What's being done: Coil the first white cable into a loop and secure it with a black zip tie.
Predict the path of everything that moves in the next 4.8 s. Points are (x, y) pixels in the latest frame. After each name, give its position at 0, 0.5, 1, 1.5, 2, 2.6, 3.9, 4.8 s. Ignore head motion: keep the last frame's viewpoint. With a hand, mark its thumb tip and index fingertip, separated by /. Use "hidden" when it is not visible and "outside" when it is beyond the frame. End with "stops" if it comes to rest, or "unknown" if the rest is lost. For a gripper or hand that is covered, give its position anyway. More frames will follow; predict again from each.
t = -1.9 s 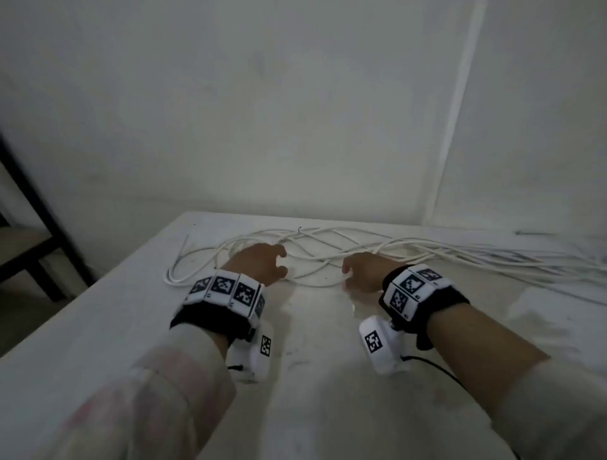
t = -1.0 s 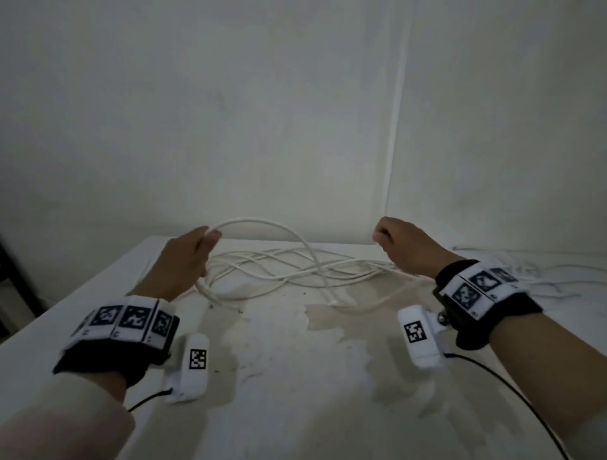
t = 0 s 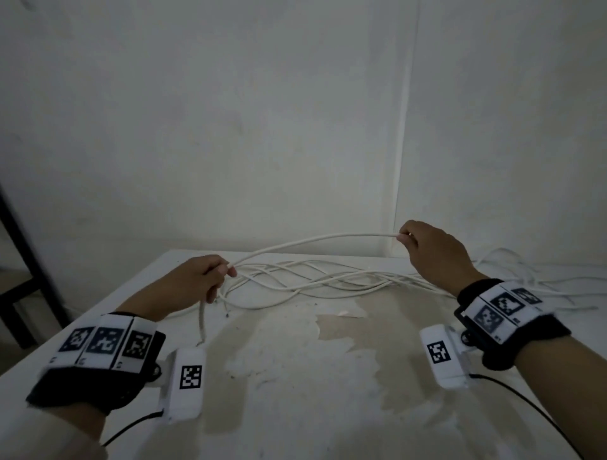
white cable: (322, 236) (305, 240) (314, 269) (326, 292) (322, 282) (330, 282) (342, 285) (344, 273)
left hand: (224, 263)/(233, 279) (236, 223)/(254, 228) (305, 260)/(322, 273) (323, 253)/(326, 271) (323, 252)/(318, 263) (299, 265)/(305, 279) (326, 267)/(311, 289) (321, 247)/(321, 274)
right hand: (402, 230)/(403, 238) (371, 293)/(367, 284) (313, 258)/(321, 261) (324, 250)/(327, 268) (329, 247)/(330, 260) (342, 248)/(346, 258) (356, 252)/(362, 264) (360, 240)/(362, 251)

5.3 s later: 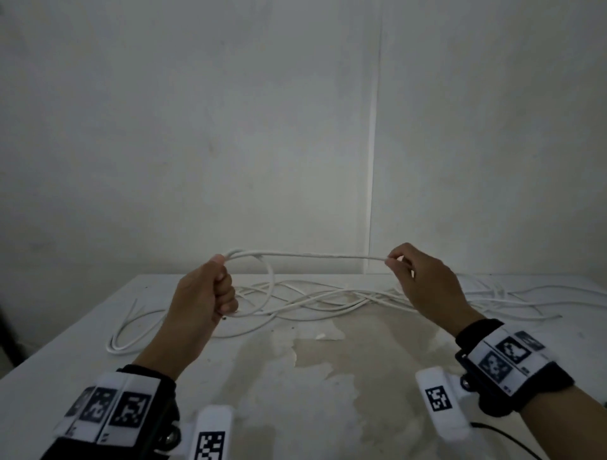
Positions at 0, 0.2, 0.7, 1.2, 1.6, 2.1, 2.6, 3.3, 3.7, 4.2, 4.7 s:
white cable: (266, 266) (254, 276) (287, 281) (306, 309) (293, 291) (237, 260) (296, 279) (331, 325) (323, 315) (321, 305) (331, 311)
left hand: (220, 253)/(211, 275) (222, 252)/(216, 275) (272, 272)/(283, 301) (296, 276)/(301, 307) (262, 256)/(266, 283) (196, 232)/(213, 250) (283, 270)/(297, 296) (322, 284)/(324, 322) (306, 273)/(302, 305) (300, 267)/(312, 301) (313, 263)/(303, 298)
right hand: (387, 258)/(387, 263) (355, 299)/(358, 304) (280, 308)/(279, 307) (307, 268)/(308, 270) (333, 262)/(318, 253) (320, 306)/(318, 311) (288, 325)/(292, 328) (327, 288)/(333, 297) (336, 273)/(328, 285) (326, 273)/(326, 278) (335, 261)/(335, 287)

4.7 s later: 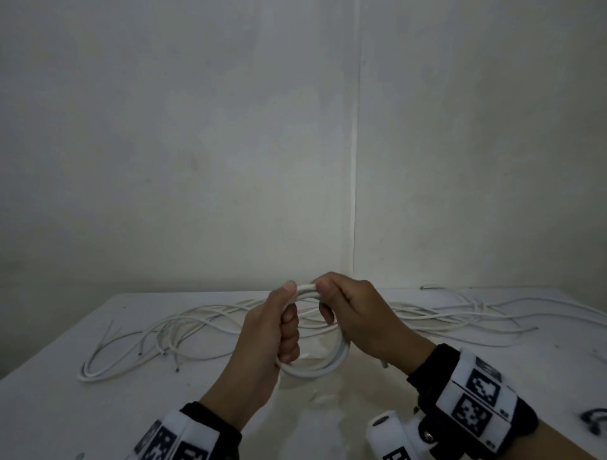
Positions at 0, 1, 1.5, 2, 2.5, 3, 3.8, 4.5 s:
white cable: (312, 332) (302, 330) (299, 320) (305, 315) (298, 321) (308, 312) (319, 334) (326, 338)
left hand: (295, 283)/(284, 319) (270, 284)/(259, 321) (272, 279)/(262, 317) (274, 278)/(264, 312) (269, 283)/(261, 314) (270, 278)/(282, 311) (283, 289)/(290, 332) (311, 293)/(308, 328)
right hand: (317, 281)/(317, 307) (323, 293)/(334, 301) (306, 303)/(303, 305) (306, 330)/(298, 306) (307, 336)/(312, 281) (319, 306)/(318, 296) (332, 292)/(324, 310) (333, 302)/(322, 292)

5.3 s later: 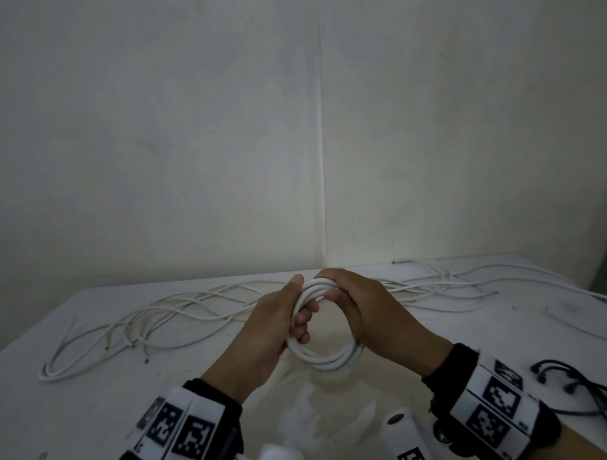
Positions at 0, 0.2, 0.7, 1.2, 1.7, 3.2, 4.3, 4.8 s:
white cable: (323, 323) (340, 327) (406, 351) (432, 355) (415, 344) (328, 344) (332, 350) (329, 351)
black zip tie: hidden hidden outside outside outside (349, 370) (339, 331) (331, 323)
left hand: (303, 273)/(319, 309) (318, 275)/(333, 310) (379, 299)/(388, 334) (408, 302)/(420, 337) (393, 296)/(403, 327) (301, 291)/(324, 296) (304, 289)/(329, 307) (301, 291)/(324, 297)
right hand: (321, 286)/(308, 278) (342, 288)/(324, 280) (423, 327)/(407, 303) (566, 368)/(579, 366) (561, 360)/(569, 365) (331, 328)/(336, 328) (334, 317)/(350, 343) (325, 307)/(338, 331)

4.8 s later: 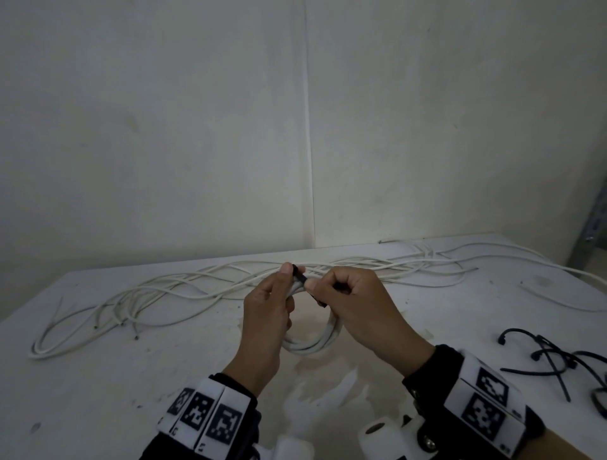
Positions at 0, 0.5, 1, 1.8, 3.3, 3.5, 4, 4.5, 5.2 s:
white cable: (311, 320) (302, 318) (303, 325) (306, 330) (279, 311) (266, 311) (224, 325) (134, 348) outside
black zip tie: (305, 283) (294, 275) (301, 288) (313, 258) (279, 260) (264, 260) (224, 274) (142, 300) (11, 371)
left hand: (285, 264)/(307, 270) (284, 262)/(304, 268) (295, 274)/(307, 279) (310, 273)/(311, 301) (265, 270)/(276, 297) (256, 271)/(264, 299) (221, 292)/(228, 301) (140, 312)/(149, 321) outside
right hand: (307, 278)/(320, 300) (296, 287)/(297, 292) (303, 259)/(296, 272) (299, 261)/(306, 268) (297, 262)/(298, 284) (284, 263)/(283, 283) (251, 271)/(248, 292) (175, 304)/(155, 304) (123, 335)/(141, 313)

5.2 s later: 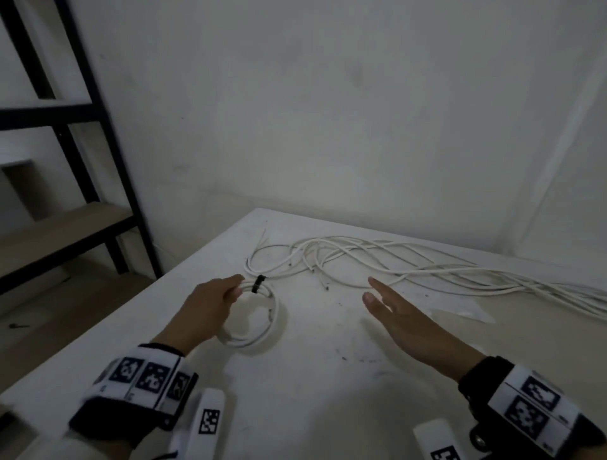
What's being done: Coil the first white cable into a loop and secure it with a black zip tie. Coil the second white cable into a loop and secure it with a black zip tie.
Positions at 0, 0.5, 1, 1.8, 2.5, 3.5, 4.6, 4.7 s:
white cable: (249, 314) (179, 318) (196, 320) stops
black zip tie: (258, 283) (203, 286) (222, 289) stops
white cable: (398, 272) (398, 272) (398, 272) (380, 267) (442, 162) outside (530, 260) (533, 264)
left hand: (238, 287)/(240, 274) (175, 290)/(178, 282) (195, 295)/(196, 283) (288, 266)/(284, 265) (405, 187)/(416, 188) (454, 231)/(440, 251) (483, 199)/(486, 212) (491, 215)/(494, 226)
right hand: (362, 291)/(362, 272) (373, 303)/(376, 288) (374, 309)/(379, 290) (402, 282)/(397, 281) (465, 223)/(454, 222) outside (545, 311)/(540, 318) (536, 300)/(533, 306)

